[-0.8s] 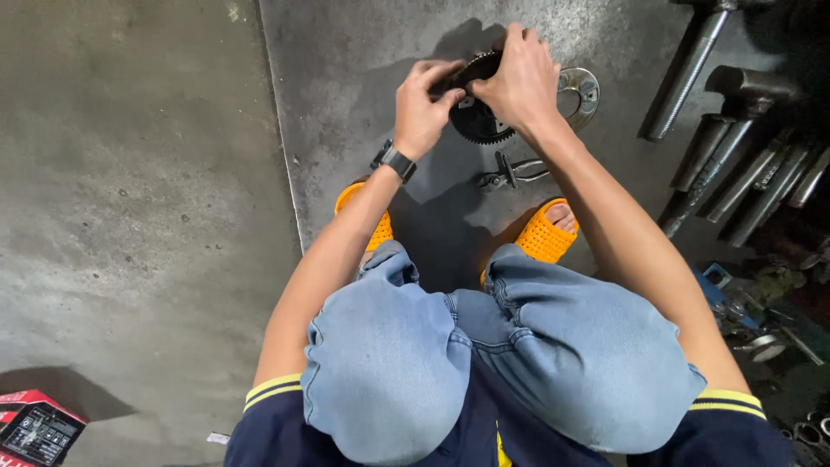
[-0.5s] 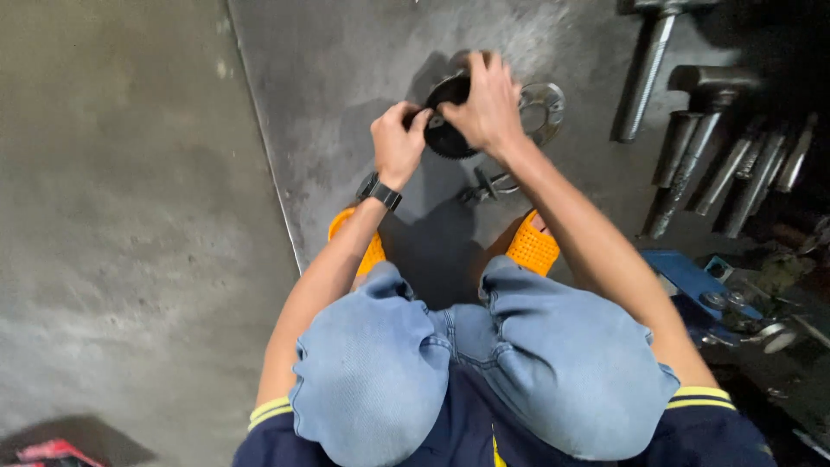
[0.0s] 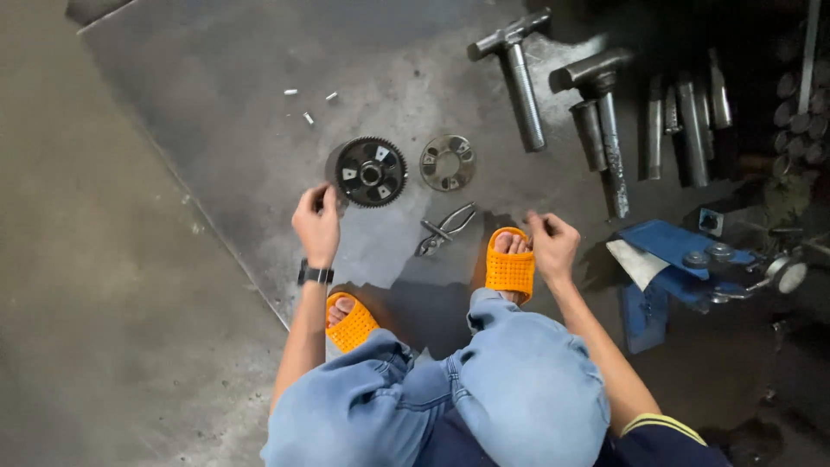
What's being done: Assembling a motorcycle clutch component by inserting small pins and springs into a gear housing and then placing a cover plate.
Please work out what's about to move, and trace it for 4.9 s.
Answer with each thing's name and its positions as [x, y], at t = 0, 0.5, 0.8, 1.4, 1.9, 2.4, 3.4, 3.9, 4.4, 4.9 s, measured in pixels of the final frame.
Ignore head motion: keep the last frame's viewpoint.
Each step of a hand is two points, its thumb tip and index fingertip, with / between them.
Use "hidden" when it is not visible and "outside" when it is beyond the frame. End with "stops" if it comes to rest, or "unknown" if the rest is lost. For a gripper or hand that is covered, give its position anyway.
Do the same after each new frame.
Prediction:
round metal cover plate: [447, 162] [445, 163] [445, 167] [432, 229] [401, 231] [373, 173] [367, 173] stops
left hand: [328, 189]/[329, 185] [354, 235]/[351, 227] [360, 237]/[356, 228] [395, 243]/[408, 245] [378, 252]/[384, 251] [340, 188]/[343, 186] [336, 179]/[327, 177] [336, 177]/[329, 177] [359, 211]/[321, 188] [359, 214]/[326, 190]
right hand: [534, 216]/[529, 226] [453, 164]/[464, 134] [449, 164]/[457, 132] [451, 245]/[443, 246] [425, 224]/[422, 215] [393, 173]/[399, 176] [392, 167]/[402, 160] [393, 169]/[404, 159] [333, 106]/[325, 93] [299, 88]/[281, 91]

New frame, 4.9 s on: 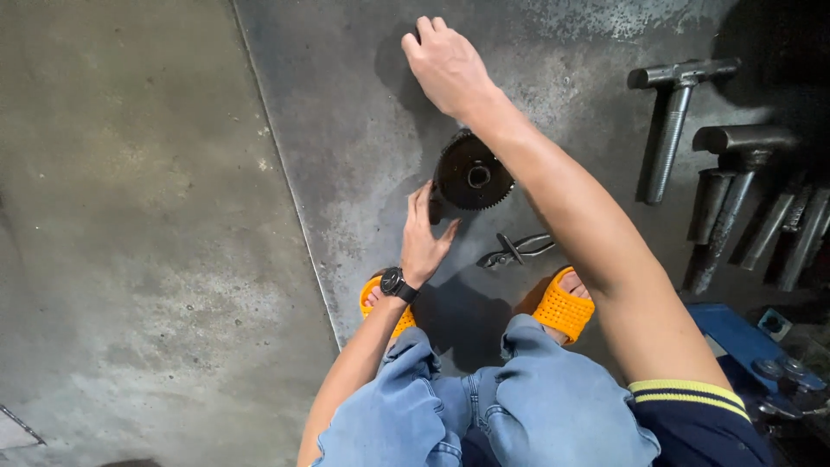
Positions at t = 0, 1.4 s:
toothed clutch gear housing: [476, 173] [541, 181]
round metal cover plate: [476, 174] [551, 186]
left hand: [457, 218]/[432, 181] [542, 218]/[573, 150]
right hand: [442, 58]/[424, 56] [620, 211]/[627, 202]

